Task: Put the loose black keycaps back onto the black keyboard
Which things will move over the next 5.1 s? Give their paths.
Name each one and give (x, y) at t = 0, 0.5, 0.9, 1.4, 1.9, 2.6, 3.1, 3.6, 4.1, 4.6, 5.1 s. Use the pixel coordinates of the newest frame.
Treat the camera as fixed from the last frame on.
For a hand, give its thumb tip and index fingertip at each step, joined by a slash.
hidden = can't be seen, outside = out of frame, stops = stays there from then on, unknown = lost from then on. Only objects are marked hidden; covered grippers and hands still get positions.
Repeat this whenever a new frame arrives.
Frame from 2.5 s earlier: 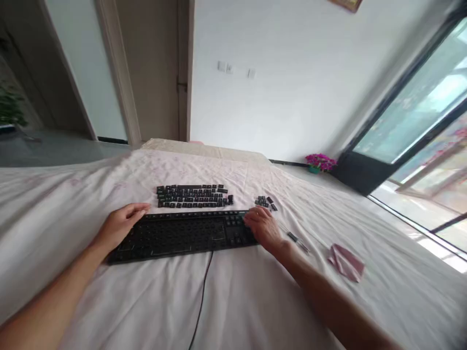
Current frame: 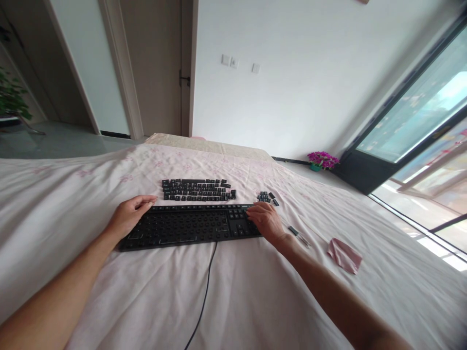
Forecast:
small black keycap: hidden hidden hidden hidden hidden hidden (258, 194) (257, 192) (256, 200) (252, 215) (252, 216)
right hand: (249, 216)/(246, 215) (251, 221)/(245, 217) (260, 221)/(245, 213) (273, 191)/(267, 190) (264, 192)/(264, 192) (265, 190)/(263, 192) (263, 191)/(261, 191) (260, 193)/(258, 192) (259, 199)/(256, 200) (253, 215)/(250, 214) (253, 216)/(251, 215)

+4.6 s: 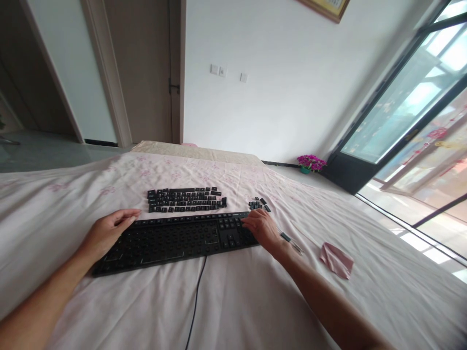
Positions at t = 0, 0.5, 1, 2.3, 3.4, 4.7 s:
small black keycap: hidden hidden hidden hidden (257, 197) (246, 219)
right hand: (243, 223)/(241, 222) (244, 225)/(242, 224) (244, 224)/(242, 224) (260, 208)/(252, 207) (258, 196)/(256, 195) (249, 224)/(245, 223)

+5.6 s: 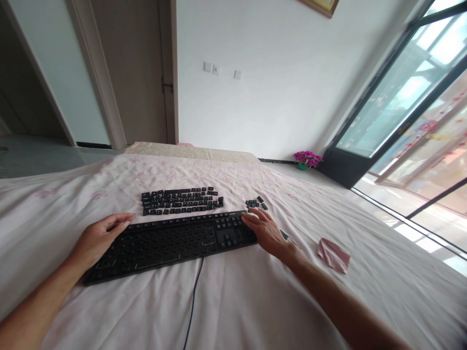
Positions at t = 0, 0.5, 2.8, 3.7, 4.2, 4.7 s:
long black keycap: (260, 199) (260, 199) (268, 198) (251, 221) (251, 221) hidden
right hand: (257, 229)/(240, 219) (264, 217)/(248, 208) (270, 202)/(266, 199) (254, 228)/(248, 223) (254, 227)/(249, 224) unknown

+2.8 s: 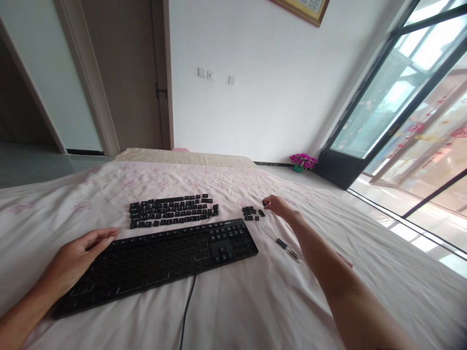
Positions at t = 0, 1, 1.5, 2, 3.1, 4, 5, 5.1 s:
long black keycap: (265, 204) (248, 230) (248, 230) hidden (247, 231) stops
right hand: (267, 208)/(263, 205) (251, 237)/(244, 232) (250, 237)/(245, 233) unknown

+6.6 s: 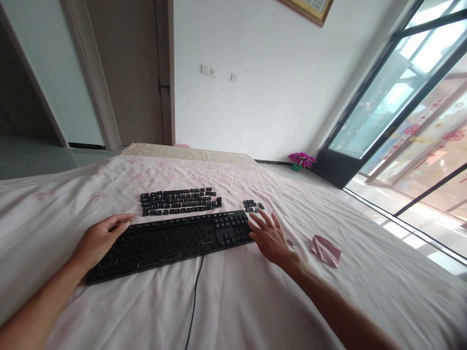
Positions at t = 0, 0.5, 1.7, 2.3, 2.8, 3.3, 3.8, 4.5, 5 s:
small black keycap: hidden hidden (242, 199) (235, 225) stops
right hand: (251, 234)/(246, 224) (252, 202)/(249, 201) (243, 200)/(242, 199) (237, 228)/(233, 227) (236, 228)/(233, 229) (241, 233)/(231, 227) (250, 224)/(236, 219) (249, 199)/(247, 200) (249, 197)/(247, 198)

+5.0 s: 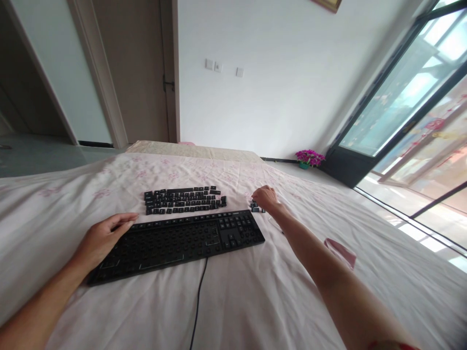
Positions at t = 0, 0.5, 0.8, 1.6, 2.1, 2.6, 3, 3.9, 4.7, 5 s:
right hand: (255, 197)/(253, 197) (266, 209)/(262, 207) (260, 216)/(257, 214) (258, 220)/(253, 217) stops

